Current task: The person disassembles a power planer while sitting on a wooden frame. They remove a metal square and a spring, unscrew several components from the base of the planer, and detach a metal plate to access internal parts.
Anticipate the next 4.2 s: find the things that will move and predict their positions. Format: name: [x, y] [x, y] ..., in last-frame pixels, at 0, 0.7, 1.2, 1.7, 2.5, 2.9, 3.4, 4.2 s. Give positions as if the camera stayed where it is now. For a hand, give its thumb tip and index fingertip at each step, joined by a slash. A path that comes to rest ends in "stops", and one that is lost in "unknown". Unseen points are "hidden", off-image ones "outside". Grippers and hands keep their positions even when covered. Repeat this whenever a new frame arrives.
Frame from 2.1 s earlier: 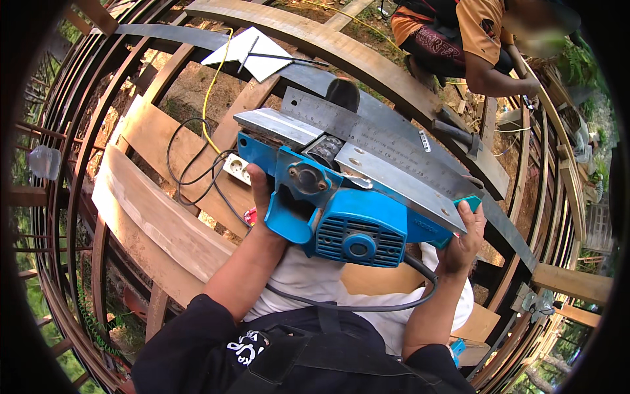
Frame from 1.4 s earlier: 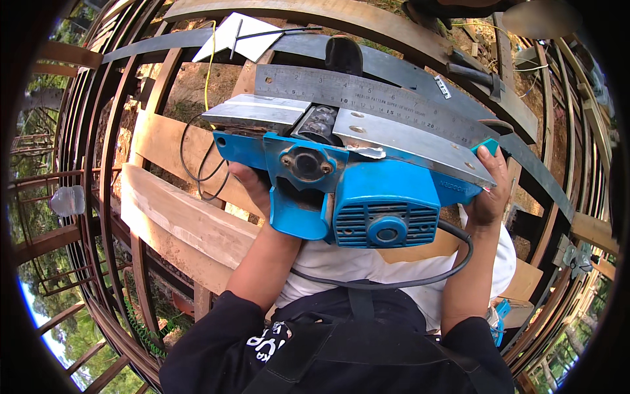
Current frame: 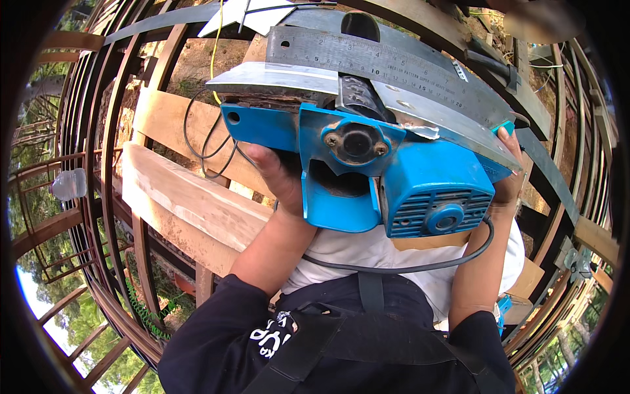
blue power planer: [374, 156] [391, 152] [391, 154] [358, 167] hidden hidden hidden [358, 171]
steel try square with teal handle: [404, 71] [409, 80] [406, 84] [410, 110] [431, 117] [408, 127] [421, 126] [444, 140]
left hand: [216, 157]/[279, 95] [257, 154]/[322, 95] unknown
right hand: [501, 129]/[488, 112] [503, 133]/[487, 110] [504, 138]/[487, 113] [515, 179]/[511, 151] [534, 219]/[518, 195] [532, 200]/[511, 161] [531, 200]/[513, 165] [533, 218]/[526, 189]

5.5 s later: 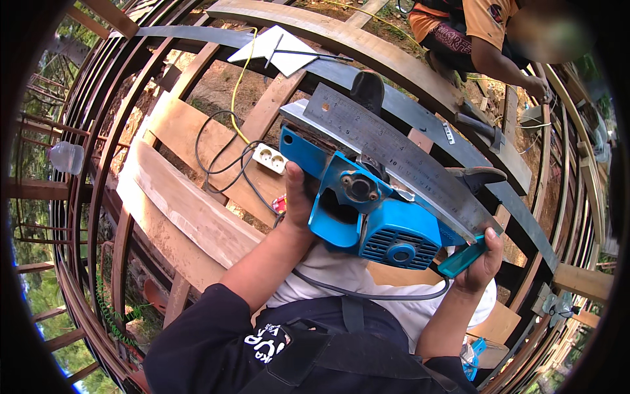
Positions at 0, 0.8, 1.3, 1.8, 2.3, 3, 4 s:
blue power planer: [374, 205] [382, 202] [379, 194] [371, 189] [365, 194] [362, 198] [363, 192]
steel try square with teal handle: [413, 169] [423, 158] [425, 152] [426, 151] [422, 153] [419, 155] [424, 150]
left hand: [284, 161]/[337, 136] [294, 162]/[342, 132] [300, 155]/[338, 136] [270, 100]/[309, 82] [276, 95]/[310, 91] [274, 96]/[306, 99] [282, 113]/[306, 94]
right hand: [490, 231]/[482, 213] [494, 230]/[487, 215] [493, 231]/[486, 217] [492, 229]/[486, 217] [491, 229]/[485, 221] [492, 228]/[484, 215] [496, 209]/[485, 187]

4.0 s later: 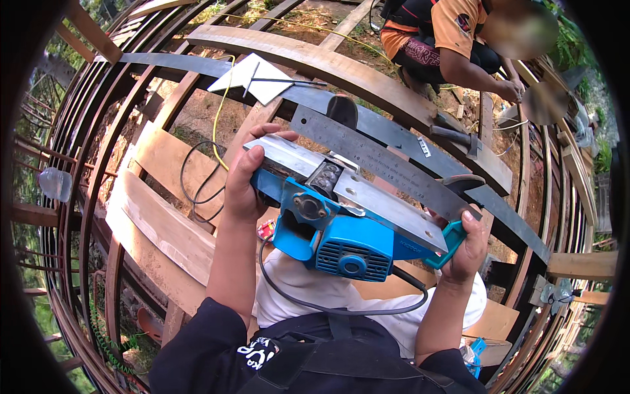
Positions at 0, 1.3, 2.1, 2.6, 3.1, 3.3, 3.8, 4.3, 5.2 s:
blue power planer: [337, 215] [342, 218] [339, 220] [314, 208] [281, 196] [270, 192] [244, 182] [276, 198] [376, 252]
steel try square with teal handle: [394, 169] [384, 179] [383, 176] [498, 190] hidden hidden hidden [476, 309] [468, 315]
left hand: [257, 148]/[279, 127] [260, 146]/[280, 120] [252, 141]/[280, 122] [237, 136]/[270, 123] [171, 165]/[207, 146] [151, 191]/[184, 170] [188, 134]/[221, 126] [218, 129]/[257, 122] [360, 168]/[374, 125]
right hand: [469, 216]/[456, 197] [453, 218]/[442, 207] [452, 219]/[440, 208] [511, 222]/[505, 210] [415, 279]/[422, 259] [385, 269]/[389, 247] [442, 207]/[452, 185] [457, 300]/[464, 297] [412, 306]/[416, 211]

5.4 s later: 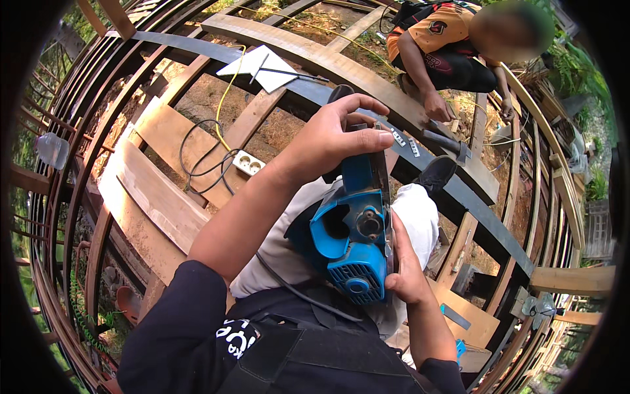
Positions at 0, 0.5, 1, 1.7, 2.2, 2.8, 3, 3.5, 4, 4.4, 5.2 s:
blue power planer: [356, 227] [333, 227] [279, 219] [241, 214] [221, 245] [261, 241] [276, 233] [282, 232] [283, 229] [281, 233] [278, 229]
left hand: [389, 140]/[386, 115] [313, 170]/[321, 163] [224, 168]/[232, 157] [203, 157]/[213, 155] [168, 209]/[182, 201] [188, 194]/[206, 185] [222, 178]/[237, 173] [237, 179]/[249, 182] [231, 172]/[248, 183] [243, 180]/[251, 185] [240, 179]/[249, 184]
right hand: [392, 284]/[388, 211] [363, 274]/[369, 225] [324, 283]/[348, 220] [291, 280]/[312, 209] [289, 296]/[291, 224] [307, 296]/[314, 224] [308, 292]/[322, 220] [308, 291]/[325, 218] [309, 288]/[324, 217] stops

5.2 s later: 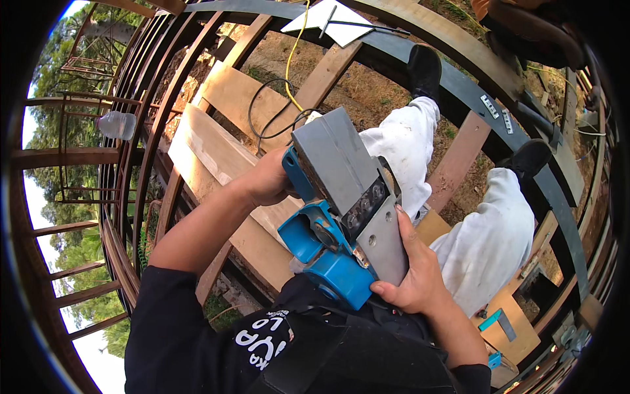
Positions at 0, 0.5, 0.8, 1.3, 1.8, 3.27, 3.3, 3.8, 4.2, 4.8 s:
blue power planer: [346, 217] [349, 217] [346, 217] [346, 218] [350, 215] [387, 229] [387, 230] [387, 237] [397, 239] [398, 238]
left hand: [308, 152]/[319, 158] [303, 149]/[317, 151] [292, 146]/[314, 152] [309, 146]/[325, 158] [299, 152]/[326, 146] [348, 142]/[367, 162] [345, 144]/[364, 165] [358, 147]/[374, 165] [375, 176]/[377, 153] [380, 145]/[376, 178]
right hand: [370, 287]/[402, 206] [368, 285]/[402, 206] [370, 286]/[400, 206] [372, 288]/[405, 208] [370, 289]/[405, 211] [431, 178]/[429, 126] [429, 181]/[424, 132] [386, 155]/[418, 135] [412, 161]/[431, 132] [417, 175]/[428, 129]

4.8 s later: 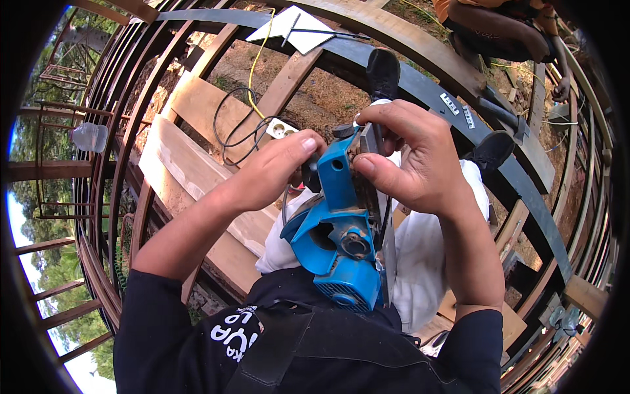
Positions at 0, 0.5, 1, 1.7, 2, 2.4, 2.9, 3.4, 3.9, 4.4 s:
blue power planer: [346, 231] [351, 233] [354, 230] [358, 230] [351, 231] [355, 230] [347, 233] [343, 237] [327, 233] [312, 216]
left hand: [324, 145]/[325, 178] [304, 184]/[315, 148] [313, 188]/[313, 149] [314, 183]/[322, 146] [296, 139]/[321, 148] [291, 145]/[314, 134] [284, 142]/[309, 138] [275, 160]/[304, 156] [257, 164]/[273, 139] [247, 129]/[258, 119]
right hand: [353, 169]/[366, 125] [351, 166]/[364, 124] [363, 159]/[377, 130] [367, 156]/[380, 133] [360, 157]/[374, 129] [362, 155]/[368, 125] [354, 161]/[361, 126] [354, 165]/[366, 127] [335, 162]/[352, 136] [342, 151]/[355, 123]

